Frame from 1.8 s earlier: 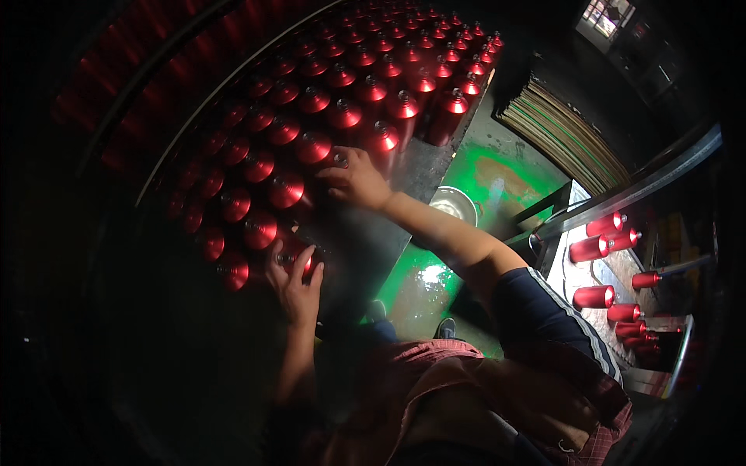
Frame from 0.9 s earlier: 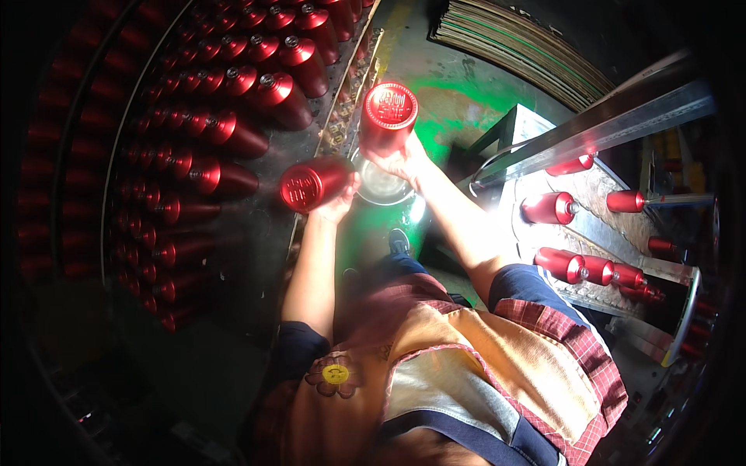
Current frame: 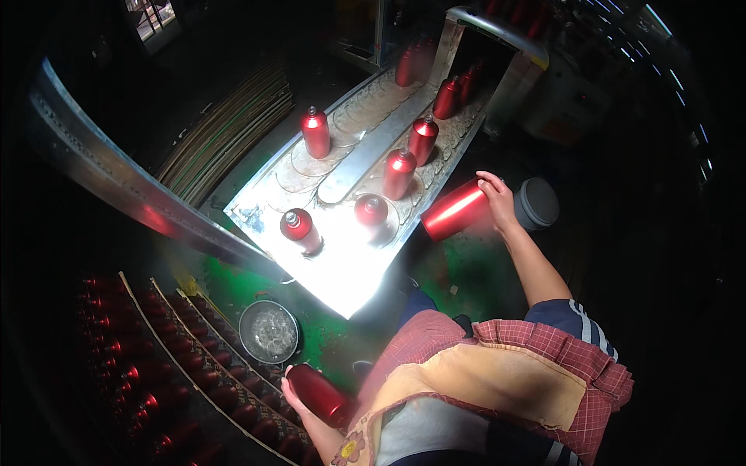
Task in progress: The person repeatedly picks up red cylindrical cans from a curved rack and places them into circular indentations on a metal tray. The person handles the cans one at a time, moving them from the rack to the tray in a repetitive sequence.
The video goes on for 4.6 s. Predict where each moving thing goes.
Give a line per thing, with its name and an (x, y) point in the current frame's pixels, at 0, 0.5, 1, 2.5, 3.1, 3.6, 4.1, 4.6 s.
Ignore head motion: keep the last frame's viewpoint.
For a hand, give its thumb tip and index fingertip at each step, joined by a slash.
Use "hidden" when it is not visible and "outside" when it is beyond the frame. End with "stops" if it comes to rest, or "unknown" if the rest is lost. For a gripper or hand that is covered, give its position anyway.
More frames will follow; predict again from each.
red metal bottle: (457, 210) (380, 82) (306, 161) stops
red metal bottle: (318, 395) (359, 246) (305, 136) hidden (331, 245) stops
red metal bottle: hidden hidden hidden outside (196, 414) (179, 347) (364, 290) (472, 108)
red metal bottle: hidden hidden hidden outside outside (214, 405) (272, 391) (291, 329)
left hand: (279, 380)/(289, 367) (313, 202)/(310, 199) (317, 109)/(309, 100) outside outside (204, 397)/(201, 379) (233, 386)/(238, 371) (259, 276)/(273, 253)
right hand: (477, 180)/(473, 173) (372, 78)/(367, 71) (420, 92)/(413, 83) outside (190, 391)/(192, 398) (177, 321)/(175, 344) (376, 244)/(357, 242) (472, 103)/(476, 92)

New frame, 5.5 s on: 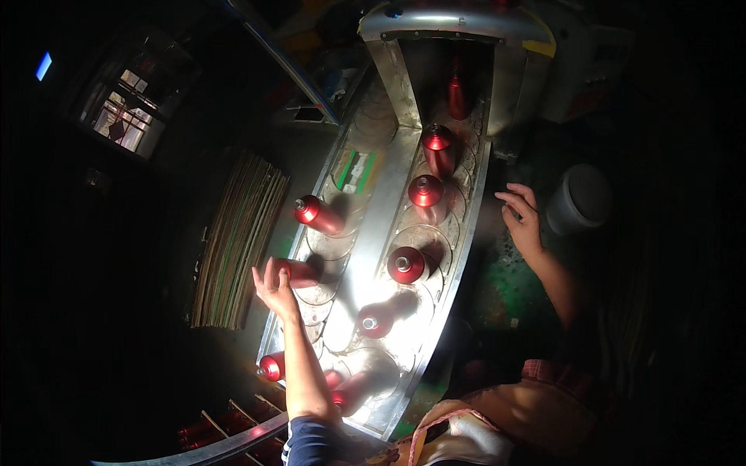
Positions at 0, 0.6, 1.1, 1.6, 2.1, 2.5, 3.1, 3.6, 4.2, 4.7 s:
red metal bottle: (294, 274) (309, 334) (309, 334) hidden hidden hidden hidden hidden hidden hidden
red metal bottle: outside outside outside outside outside outside (298, 463) (441, 415) (408, 259) (421, 322)
red metal bottle: outside outside outside outside outside outside outside outside (308, 323) (396, 294)
left hand: (285, 274)/(273, 262) outside outside outside outside outside outside outside (294, 337)/(280, 331) (331, 452)/(325, 448)
right hand: (504, 210)/(497, 197) outside outside outside outside outside outside (462, 417)/(457, 398) (400, 270)/(387, 257) (436, 300)/(421, 290)

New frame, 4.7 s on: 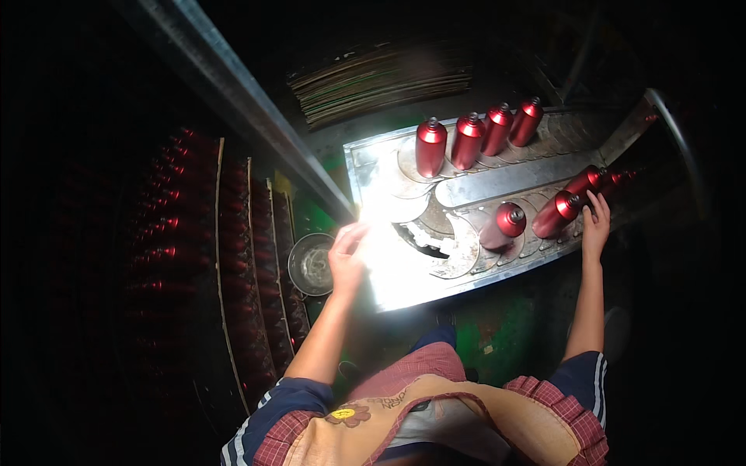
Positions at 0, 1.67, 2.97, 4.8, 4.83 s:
red metal bottle: hidden (239, 230) (518, 283) hidden hidden
red metal bottle: hidden (210, 308) (341, 328) hidden hidden
left hand: (367, 238)/(367, 227) (209, 288)/(218, 284) (313, 303)/(316, 284) (167, 409)/(157, 406) (169, 408)/(157, 404)
right hand: (585, 209)/(587, 192) (238, 224)/(231, 232) (545, 266)/(550, 251) (154, 377)/(142, 375) (155, 379)/(142, 377)

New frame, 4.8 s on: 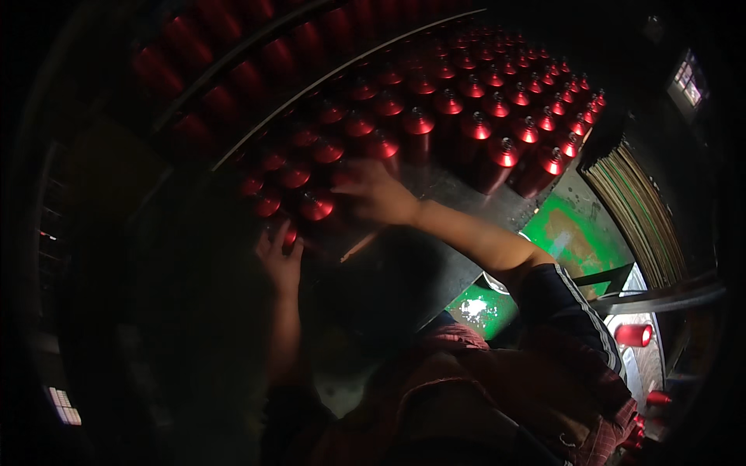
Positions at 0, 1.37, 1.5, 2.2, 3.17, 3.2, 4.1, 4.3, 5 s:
red metal bottle: (351, 184) (598, 221) (603, 220) (615, 363) hidden hidden hidden hidden hidden
red metal bottle: (286, 236) (535, 216) (541, 208) (556, 297) hidden hidden hidden hidden hidden
red metal bottle: hidden hidden hidden hidden hidden hidden (484, 145) (508, 192) (592, 206)
red metal bottle: hidden hidden hidden hidden hidden hidden (332, 202) (361, 225) (562, 216)
left hand: (299, 243)/(286, 223) (536, 213)/(550, 213) (540, 208)/(554, 209) (566, 266)/(569, 273) (589, 345)/(596, 342) (575, 334)/(581, 330) (326, 199)/(322, 189) (331, 214)/(322, 201) (532, 212)/(547, 216)
right hand: (360, 210)/(339, 187) (607, 225)/(594, 214) (611, 227)/(598, 215) (632, 368)/(630, 361) (626, 367)/(631, 361) (618, 359)/(622, 354) (468, 158)/(470, 135) (525, 192)/(534, 176) (601, 207)/(584, 198)

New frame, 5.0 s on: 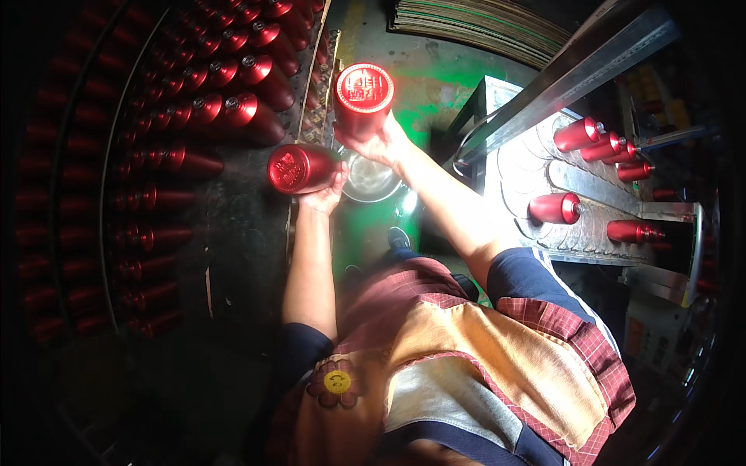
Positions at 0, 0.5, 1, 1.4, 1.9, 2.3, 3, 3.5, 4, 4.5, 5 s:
red metal bottle: (364, 103) (485, 231) (625, 237) (624, 222) hidden hidden hidden hidden hidden hidden hidden
red metal bottle: (303, 169) (365, 232) (622, 231) (636, 238) (592, 298) hidden hidden hidden hidden hidden hidden
red metal bottle: hidden hidden hidden hidden hidden (146, 296) (168, 273) (313, 207) (384, 122) (487, 255) (597, 279)
red metal bottle: hidden hidden hidden hidden hidden (159, 348) (171, 344) (257, 307) (294, 174) (363, 256) (561, 188)
left hand: (303, 165)/(323, 153) (331, 200)/(348, 198) (582, 219)/(589, 206) (599, 232)/(607, 225) (365, 316)/(368, 307) (178, 357)/(163, 358) (168, 346)/(158, 347) (227, 290)/(236, 276) (296, 161)/(315, 149) (352, 229)/(375, 231) (557, 167)/(556, 151)
right hand: (377, 94)/(347, 103) (521, 209)/(498, 202) (630, 236)/(639, 232) (626, 219)/(637, 212) (468, 282)/(465, 276) (205, 294)/(184, 289) (176, 262)/(163, 252) (334, 206)/(321, 180) (385, 107)/(367, 113) (510, 224)/(493, 220) (617, 273)/(611, 262)

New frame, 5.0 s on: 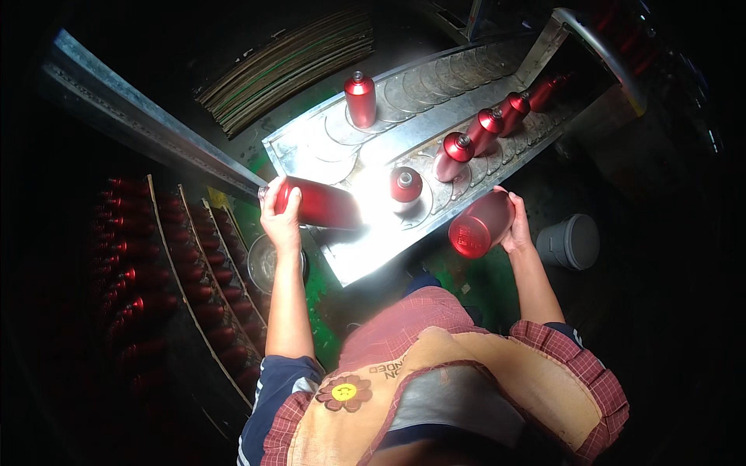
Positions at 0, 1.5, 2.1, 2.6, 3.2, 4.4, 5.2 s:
red metal bottle: hidden (151, 402) (144, 387) (170, 390) (180, 265) (423, 182) hidden
red metal bottle: hidden (188, 456) (192, 447) (206, 423) (175, 305) (401, 223) (284, 385)
left hand: (296, 191)/(285, 179) (190, 452)/(182, 455) (198, 451)/(192, 454) (202, 427)/(195, 414) (187, 299)/(190, 284) (384, 224)/(386, 205) (185, 398)/(181, 392)
right hand: (512, 192)/(495, 186) (170, 373)/(157, 376) (157, 387)/(147, 391) (157, 369)/(153, 353) (179, 249)/(172, 263) (405, 199)/(402, 177) (200, 346)/(188, 345)

